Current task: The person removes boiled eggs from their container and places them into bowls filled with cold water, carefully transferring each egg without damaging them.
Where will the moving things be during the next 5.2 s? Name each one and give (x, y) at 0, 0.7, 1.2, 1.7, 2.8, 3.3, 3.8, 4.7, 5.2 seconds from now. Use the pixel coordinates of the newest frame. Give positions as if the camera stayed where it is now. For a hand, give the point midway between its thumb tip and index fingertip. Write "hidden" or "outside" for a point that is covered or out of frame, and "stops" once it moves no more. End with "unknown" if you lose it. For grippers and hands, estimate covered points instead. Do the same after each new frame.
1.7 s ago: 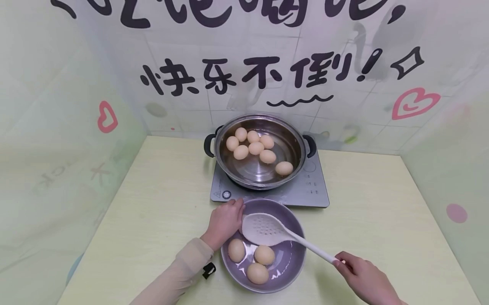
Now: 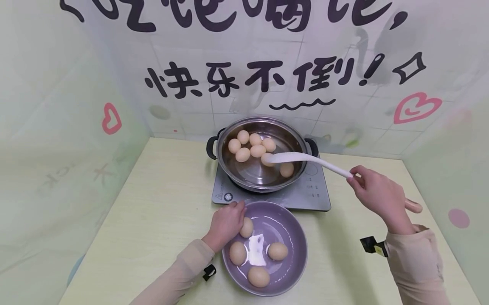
white slotted spoon: (312, 158) (306, 167) (296, 175) (287, 177) (279, 176) (283, 173) (298, 180) (305, 231) (299, 240)
brown egg: (287, 169) (285, 176) (267, 181) (256, 181) (248, 175) (253, 168) (267, 175) (270, 231) (265, 240)
right hand: (341, 178) (338, 182) (327, 190) (315, 194) (310, 195) (316, 194) (333, 206) (347, 262) (336, 269)

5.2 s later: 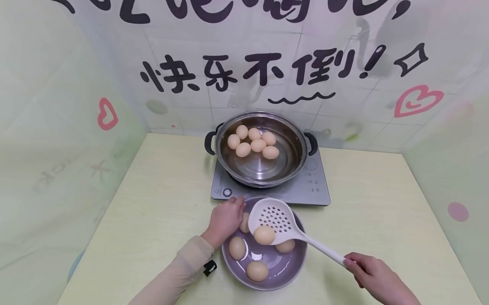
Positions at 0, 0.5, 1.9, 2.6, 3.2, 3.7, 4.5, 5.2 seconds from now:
white slotted spoon: (298, 235) (296, 236) (300, 183) (301, 146) (297, 155) (293, 162) (286, 170) (283, 171)
brown egg: (270, 152) (270, 152) (270, 152) (270, 152) (268, 159) (267, 168) (261, 176) (255, 175)
right hand: (335, 263) (330, 262) (339, 215) (328, 172) (321, 175) (320, 180) (317, 187) (313, 189)

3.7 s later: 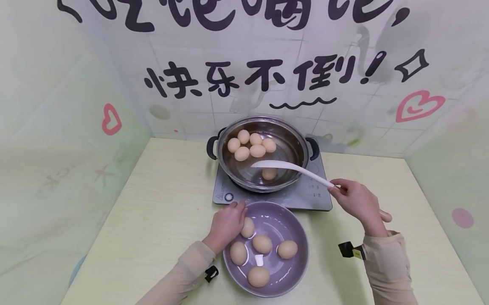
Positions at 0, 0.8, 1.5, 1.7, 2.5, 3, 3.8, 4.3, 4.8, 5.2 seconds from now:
white slotted spoon: (295, 167) (288, 175) (285, 176) (283, 176) (285, 175) (293, 175) (317, 211) (315, 236) (314, 243) (314, 244)
brown egg: (269, 173) (263, 181) (256, 179) (256, 177) (255, 174) (263, 170) (282, 205) (279, 233) (280, 250) (273, 258)
right hand: (322, 185) (319, 192) (315, 194) (315, 195) (317, 196) (325, 197) (358, 241) (361, 265) (357, 268) (358, 267)

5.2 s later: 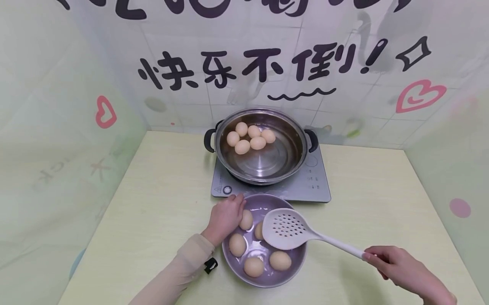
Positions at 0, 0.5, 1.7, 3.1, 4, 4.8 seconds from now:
white slotted spoon: (313, 236) (314, 219) (273, 141) (264, 161) (269, 166) (272, 165)
brown egg: (242, 147) (242, 147) (242, 147) (236, 163) (244, 169) (243, 166)
right hand: (356, 258) (360, 245) (298, 172) (292, 188) (300, 189) (303, 182)

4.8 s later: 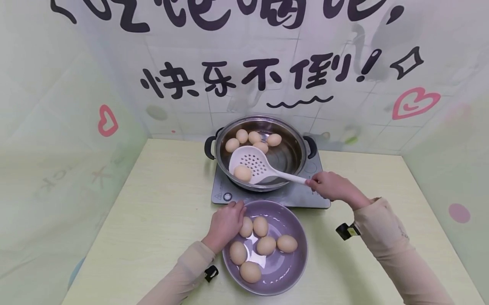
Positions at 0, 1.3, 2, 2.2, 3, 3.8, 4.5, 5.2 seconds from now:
white slotted spoon: (272, 172) (307, 190) (317, 214) (318, 214) (319, 213) (300, 151) (288, 149) (282, 162)
brown egg: (243, 173) (288, 186) (292, 209) (283, 212) (269, 264) stops
brown egg: (261, 147) (261, 147) (261, 147) (261, 147) (261, 147) (261, 147) (257, 151) (253, 165)
right hand: (303, 188) (344, 220) (352, 247) (352, 249) (354, 246) (329, 182) (311, 173) (305, 184)

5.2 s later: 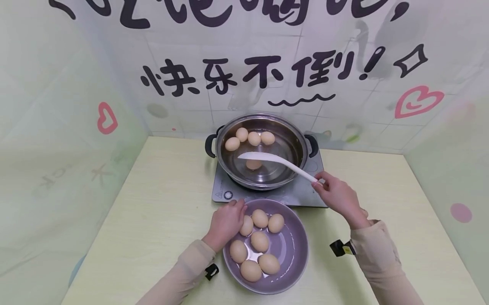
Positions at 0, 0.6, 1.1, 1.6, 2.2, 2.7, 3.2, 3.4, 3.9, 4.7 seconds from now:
white slotted spoon: (283, 161) (278, 171) (277, 172) (277, 174) (278, 174) (282, 173) (292, 172) (298, 177) (309, 202) (317, 222)
brown egg: (254, 164) (252, 177) (253, 177) (253, 175) (253, 174) (255, 174) (265, 169) (270, 174) (278, 202) (285, 225)
right hand: (306, 183) (307, 193) (307, 196) (308, 198) (312, 198) (315, 197) (325, 197) (333, 204) (350, 236) (356, 259)

